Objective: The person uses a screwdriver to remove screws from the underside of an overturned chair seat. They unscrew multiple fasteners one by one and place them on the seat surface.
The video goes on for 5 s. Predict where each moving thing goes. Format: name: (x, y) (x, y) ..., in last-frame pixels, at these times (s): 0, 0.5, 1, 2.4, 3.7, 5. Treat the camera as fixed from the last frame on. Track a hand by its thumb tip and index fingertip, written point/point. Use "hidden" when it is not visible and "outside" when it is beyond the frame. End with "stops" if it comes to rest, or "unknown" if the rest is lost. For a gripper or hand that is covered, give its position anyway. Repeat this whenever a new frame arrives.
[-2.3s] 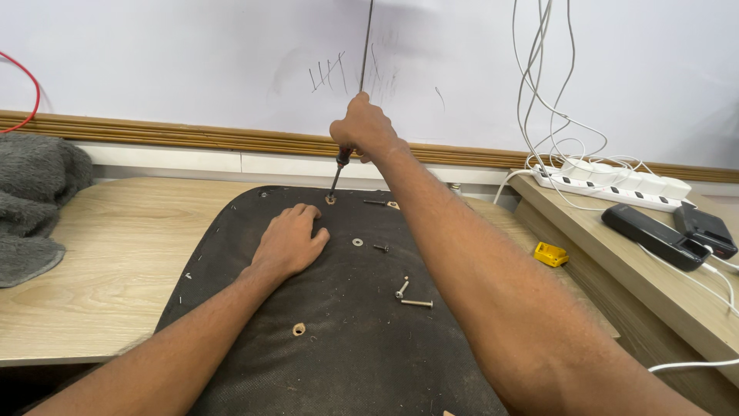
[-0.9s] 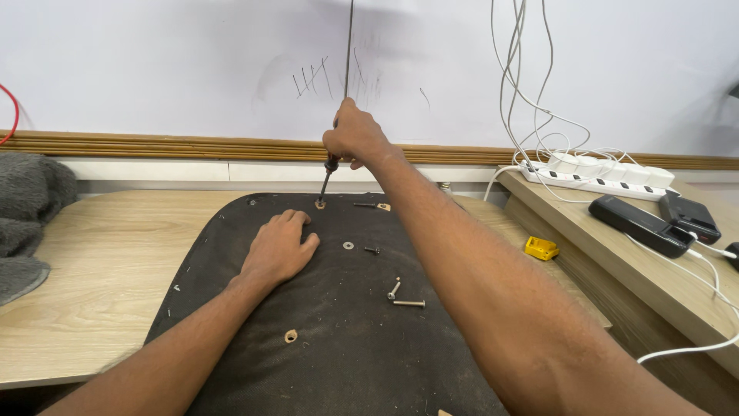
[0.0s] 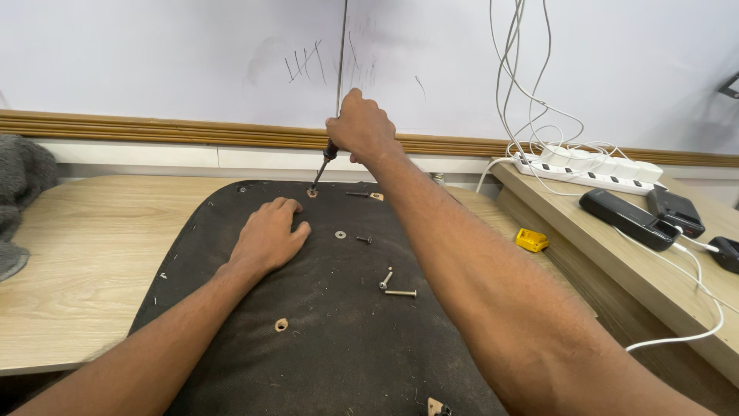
right hand: (333, 123)/(351, 116) (323, 113)/(345, 108) (327, 121)/(331, 106) (333, 120)/(341, 109) (329, 122)/(341, 107) (316, 105)/(333, 101)

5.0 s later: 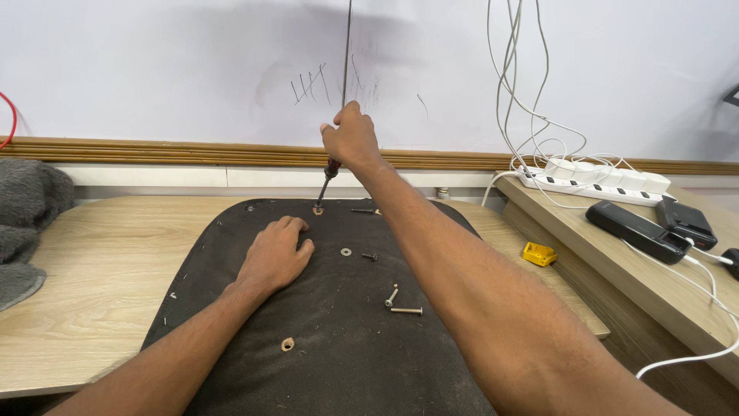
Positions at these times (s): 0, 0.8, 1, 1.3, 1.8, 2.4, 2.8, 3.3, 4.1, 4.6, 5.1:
black-handled screwdriver: (333, 166) (333, 165) (329, 162) (330, 164) (336, 165) (332, 165) (334, 165) (315, 166) (307, 177) (333, 170) (334, 170)
left hand: (307, 242)/(301, 228) (308, 242)/(302, 229) (308, 242)/(302, 229) (308, 242)/(302, 229) (307, 243)/(301, 229) (307, 243)/(302, 230) (307, 243)/(301, 229) (304, 234)/(284, 203) (323, 191)/(317, 201) (314, 244)/(307, 230) (314, 244)/(306, 230)
right hand: (322, 123)/(339, 119) (338, 142)/(349, 127) (329, 145)/(334, 127) (323, 132)/(344, 133) (336, 135)/(350, 127) (336, 130)/(337, 128) (339, 142)/(347, 127) (321, 152)/(333, 140) (289, 166)/(299, 152) (331, 139)/(342, 139) (333, 139)/(343, 139)

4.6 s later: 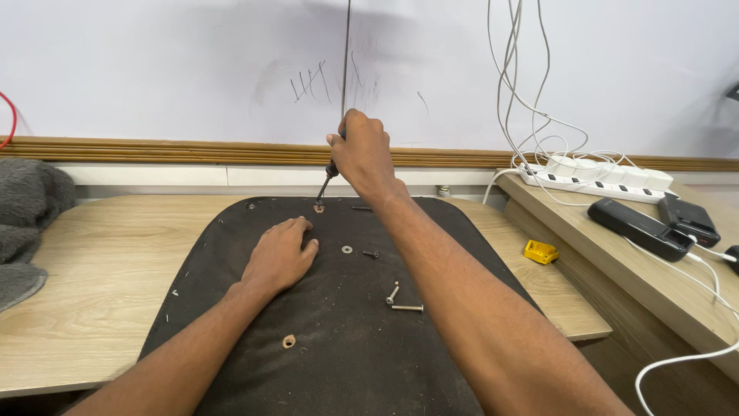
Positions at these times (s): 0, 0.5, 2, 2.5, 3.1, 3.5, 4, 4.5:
right hand: (330, 136)/(341, 137) (332, 136)/(343, 137) (323, 129)/(348, 125) (336, 135)/(354, 124) (324, 127)/(334, 118) (326, 129)/(346, 116) stops

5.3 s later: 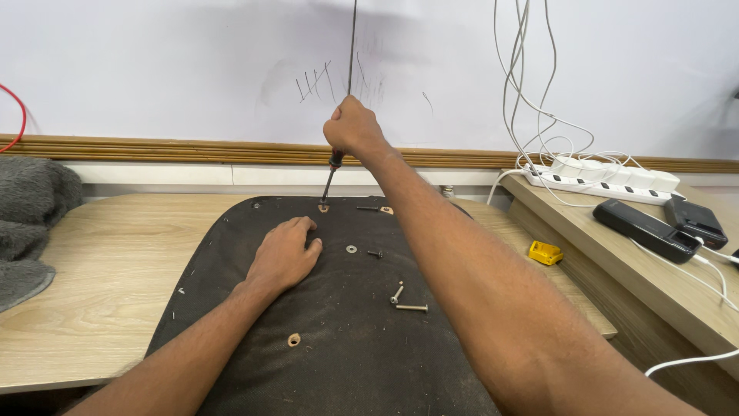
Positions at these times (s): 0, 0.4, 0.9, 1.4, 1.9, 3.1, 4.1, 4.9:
right hand: (339, 128)/(339, 122) (335, 132)/(351, 112) (333, 126)/(354, 125) (324, 125)/(346, 119) (333, 127)/(352, 124) (326, 125)/(340, 109) (338, 128)/(345, 110) (326, 123)/(347, 118)

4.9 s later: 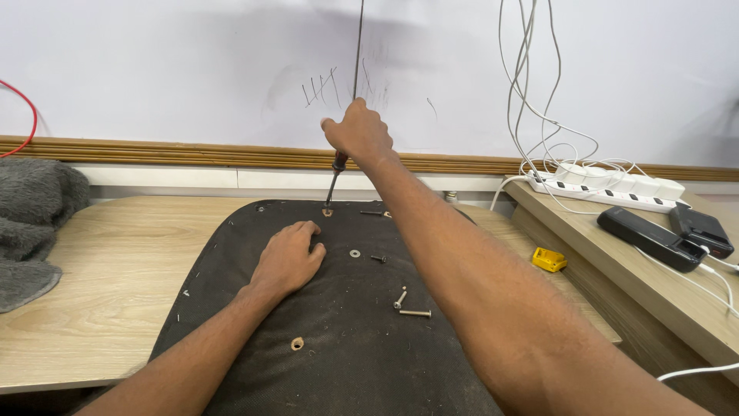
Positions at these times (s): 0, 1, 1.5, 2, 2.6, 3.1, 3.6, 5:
black-handled screwdriver: (339, 161) (341, 161) (340, 162) (341, 162) (341, 162) (340, 161) (341, 160) (361, 217)
left hand: (319, 246)/(314, 232) (318, 245)/(313, 232) (319, 246)/(314, 232) (318, 247)/(313, 233) (319, 247)/(314, 233) (319, 246)/(314, 233) (319, 246)/(314, 232) (335, 218)/(329, 201)
right hand: (332, 126)/(352, 122) (332, 123)/(355, 121) (333, 131)/(353, 132) (337, 133)/(351, 121) (337, 128)/(358, 119) (333, 127)/(347, 124) (345, 136)/(350, 128) (363, 235)/(369, 225)

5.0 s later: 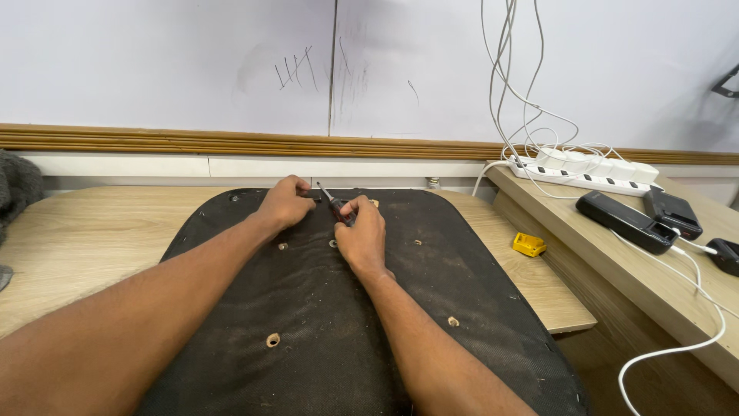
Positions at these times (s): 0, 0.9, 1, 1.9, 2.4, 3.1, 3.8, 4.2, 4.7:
black-handled screwdriver: (339, 206) (337, 206) (338, 208) (354, 201) (352, 204) (359, 204) (387, 190) (303, 155) (292, 152)
black chair seat: (352, 312) (352, 312) (352, 312) (352, 312) (352, 312) (368, 311) (411, 310) stops
black screw: (313, 200) hidden hidden (337, 229) (337, 229) (337, 229) hidden hidden hidden
left hand: (313, 206)/(306, 189) (324, 255)/(327, 240) (325, 258)/(327, 242) (230, 254)/(241, 252) (232, 221)/(244, 227) (220, 237)/(185, 249) (272, 239)/(246, 218) (293, 237)/(282, 218) (293, 238)/(281, 219)
right hand: (342, 224)/(348, 214) (345, 225)/(348, 212) (346, 223)/(350, 212) (367, 200)/(367, 201) (354, 217)/(364, 201) (363, 217)/(373, 202) (387, 192)/(399, 179) (297, 137)/(318, 132) (283, 137)/(301, 132)

